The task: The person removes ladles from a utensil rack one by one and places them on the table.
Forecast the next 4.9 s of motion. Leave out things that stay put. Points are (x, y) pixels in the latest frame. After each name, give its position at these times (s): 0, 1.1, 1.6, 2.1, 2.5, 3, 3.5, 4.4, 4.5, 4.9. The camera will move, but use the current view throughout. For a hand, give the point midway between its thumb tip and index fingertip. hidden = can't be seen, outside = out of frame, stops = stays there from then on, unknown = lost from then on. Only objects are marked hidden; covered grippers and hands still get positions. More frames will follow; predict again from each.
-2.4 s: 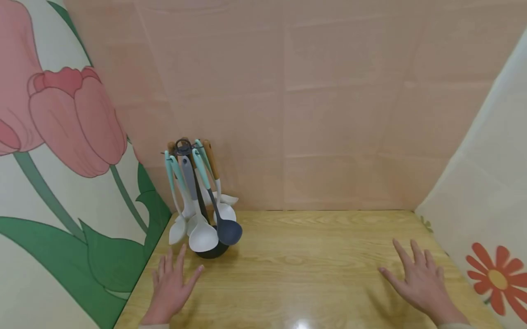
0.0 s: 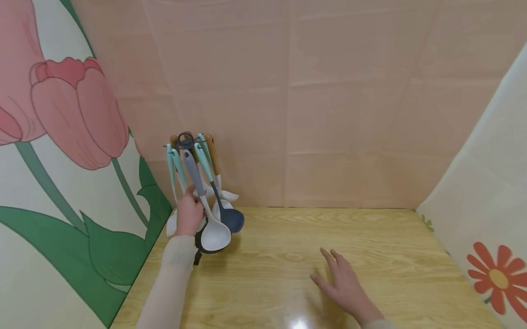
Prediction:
right hand: (327, 262) (269, 252) (242, 227) (228, 213) (221, 208) (219, 211) (219, 212) (218, 213) (220, 212) (225, 213)

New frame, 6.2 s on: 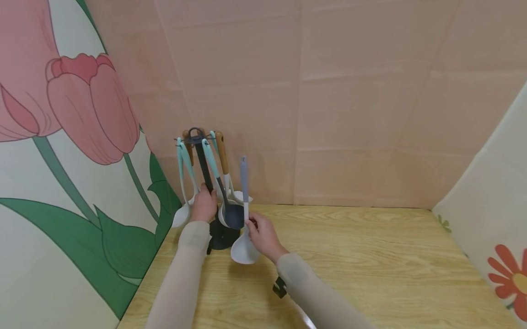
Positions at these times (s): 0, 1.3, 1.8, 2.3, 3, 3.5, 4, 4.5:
white ladle with lavender-gray handle: (246, 209) hidden (250, 240) (248, 244) (247, 241) stops

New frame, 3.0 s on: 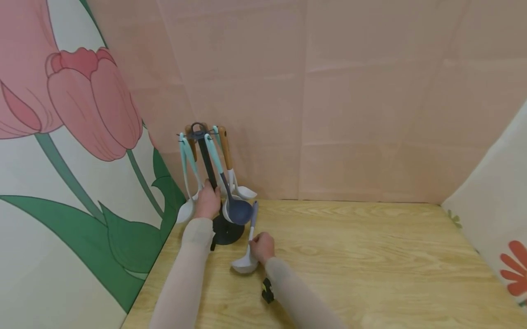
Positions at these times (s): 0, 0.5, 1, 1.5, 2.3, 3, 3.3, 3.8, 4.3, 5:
right hand: (261, 243) (261, 247) (259, 243) (258, 244) (260, 241) (252, 217) (242, 205) (239, 195) (237, 197) (237, 200)

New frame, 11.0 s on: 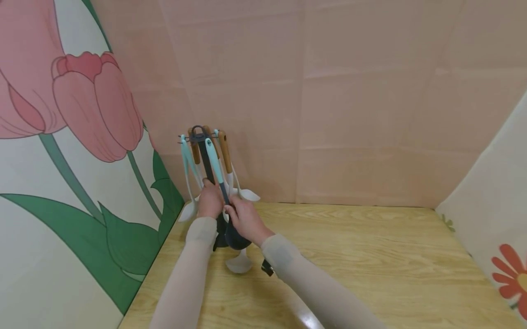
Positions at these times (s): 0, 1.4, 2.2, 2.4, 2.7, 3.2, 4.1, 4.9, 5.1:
navy ladle with turquoise handle: (226, 195) (226, 195) (226, 196) (226, 196) (227, 196) (227, 196) (228, 196) (236, 199) (240, 198)
right hand: (235, 208) (235, 209) (236, 209) (236, 209) (236, 210) (236, 210) (237, 209) (243, 212) (245, 211)

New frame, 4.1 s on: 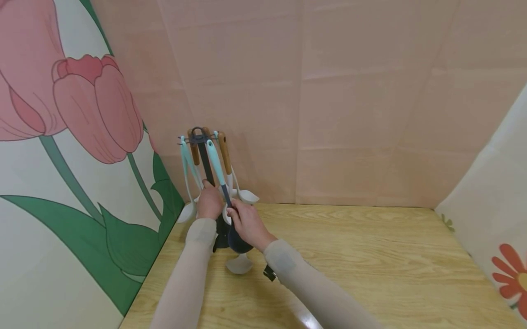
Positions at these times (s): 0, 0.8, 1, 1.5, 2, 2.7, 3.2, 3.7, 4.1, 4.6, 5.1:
navy ladle with turquoise handle: (227, 197) (236, 200) (240, 199) (253, 201) (264, 209) (271, 221) (269, 227) (268, 233) (267, 237) stops
right hand: (237, 210) (242, 213) (245, 212) (258, 215) (270, 217) (278, 228) unknown

